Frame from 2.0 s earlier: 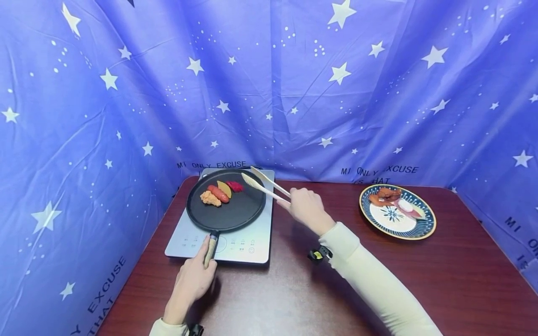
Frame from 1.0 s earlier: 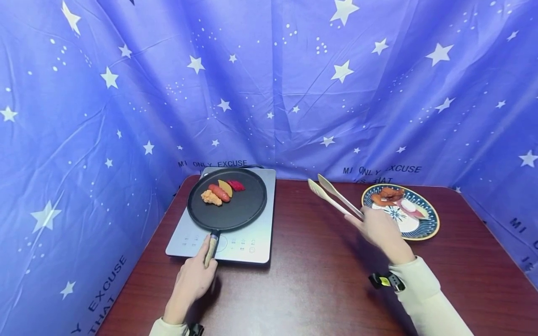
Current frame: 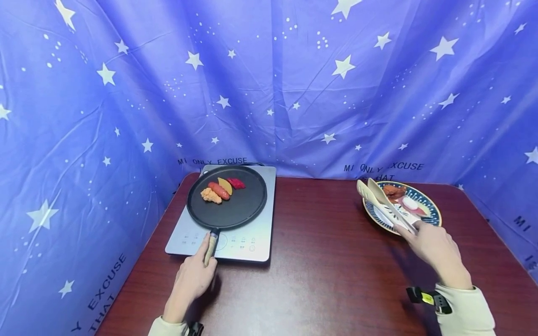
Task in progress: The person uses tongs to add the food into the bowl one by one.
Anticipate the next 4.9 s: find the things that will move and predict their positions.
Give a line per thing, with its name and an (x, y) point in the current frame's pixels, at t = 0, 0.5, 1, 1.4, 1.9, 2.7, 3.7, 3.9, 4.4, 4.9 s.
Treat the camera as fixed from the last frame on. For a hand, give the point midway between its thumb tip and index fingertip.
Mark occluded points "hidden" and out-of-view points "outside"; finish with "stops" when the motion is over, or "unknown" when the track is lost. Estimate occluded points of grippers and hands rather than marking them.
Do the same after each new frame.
cream kitchen tongs: (388, 208) (413, 210) (430, 214) (432, 221) (425, 220) (422, 221) (422, 216) (420, 216) (416, 214) (409, 211)
pink and white food piece: (412, 205) (412, 205) (412, 205) (412, 205) (412, 205) (408, 205) (400, 199) hidden hidden hidden
right hand: (414, 234) (440, 234) (461, 240) (464, 243) (453, 244) (445, 244) (446, 241) (442, 240) (432, 236) (424, 234)

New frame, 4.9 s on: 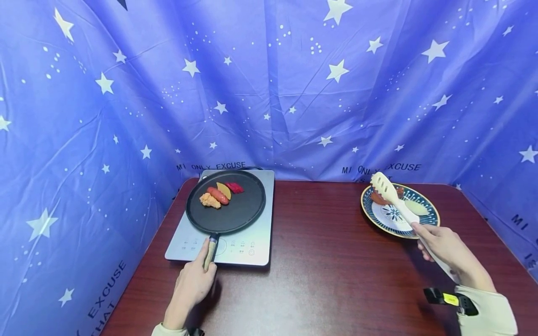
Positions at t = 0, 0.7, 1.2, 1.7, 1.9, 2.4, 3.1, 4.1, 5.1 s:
cream kitchen tongs: (406, 212) (379, 209) (361, 203) (336, 202) (326, 202) (296, 200) (279, 199) (273, 197) (265, 193)
pink and white food piece: hidden (353, 185) (335, 182) (310, 181) (298, 183) (268, 186) (253, 188) (253, 189) (246, 183)
right hand: (421, 234) (398, 233) (376, 225) (353, 221) (342, 221) (313, 218) (293, 215) (288, 210) (281, 205)

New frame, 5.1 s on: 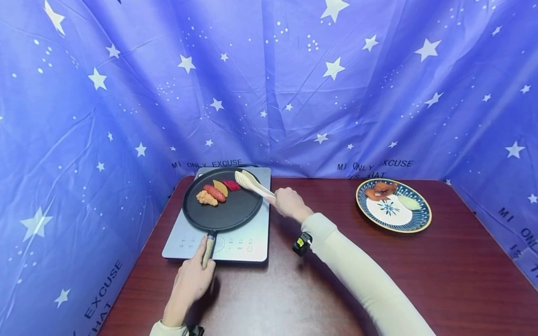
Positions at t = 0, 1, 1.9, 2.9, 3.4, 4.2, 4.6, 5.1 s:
cream kitchen tongs: (262, 190) (257, 189) (254, 190) (251, 184) (261, 181) (300, 186) (330, 186) (362, 191)
right hand: (278, 202) (271, 200) (269, 202) (269, 198) (282, 195) (321, 202) (351, 204) (382, 207)

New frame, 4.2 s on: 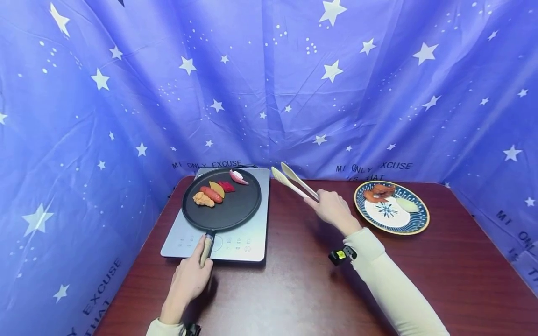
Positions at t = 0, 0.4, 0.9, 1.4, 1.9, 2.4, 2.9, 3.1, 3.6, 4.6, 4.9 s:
cream kitchen tongs: (298, 187) (327, 187) (359, 192) (381, 202) (390, 209) (390, 208) (393, 207) (393, 207) (396, 210) (400, 211) (403, 209)
right hand: (319, 202) (348, 205) (379, 209) (403, 214) (414, 222) (413, 227) (416, 229) (416, 230) (418, 230) stops

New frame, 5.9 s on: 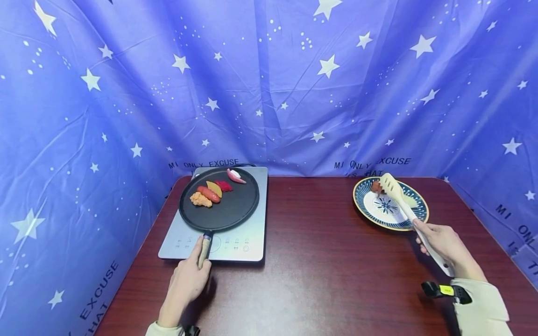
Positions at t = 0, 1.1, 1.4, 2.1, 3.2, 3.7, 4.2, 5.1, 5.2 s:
cream kitchen tongs: (409, 211) (411, 211) (405, 208) (377, 199) (319, 193) (292, 196) (273, 202) (264, 201) (263, 201)
brown chicken wing: (383, 188) (387, 187) (381, 183) (350, 176) (290, 171) (260, 178) (242, 187) (236, 189) (236, 189)
right hand: (422, 229) (420, 228) (416, 225) (389, 215) (331, 206) (304, 210) (287, 216) (276, 215) (275, 214)

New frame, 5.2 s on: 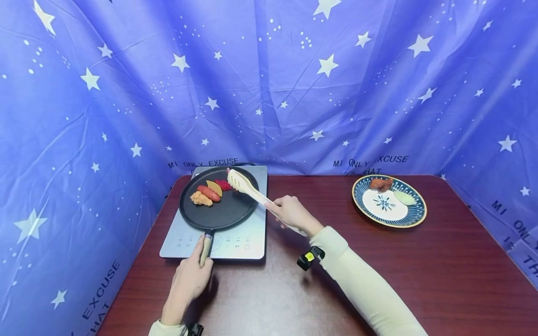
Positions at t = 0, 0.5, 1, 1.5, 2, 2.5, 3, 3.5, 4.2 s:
cream kitchen tongs: (264, 200) (257, 195) (253, 192) (252, 187) (277, 178) (314, 177) (358, 181) (382, 183) (389, 191)
right hand: (276, 212) (270, 207) (265, 204) (268, 201) (296, 194) (331, 191) (378, 198) (401, 200) (409, 207)

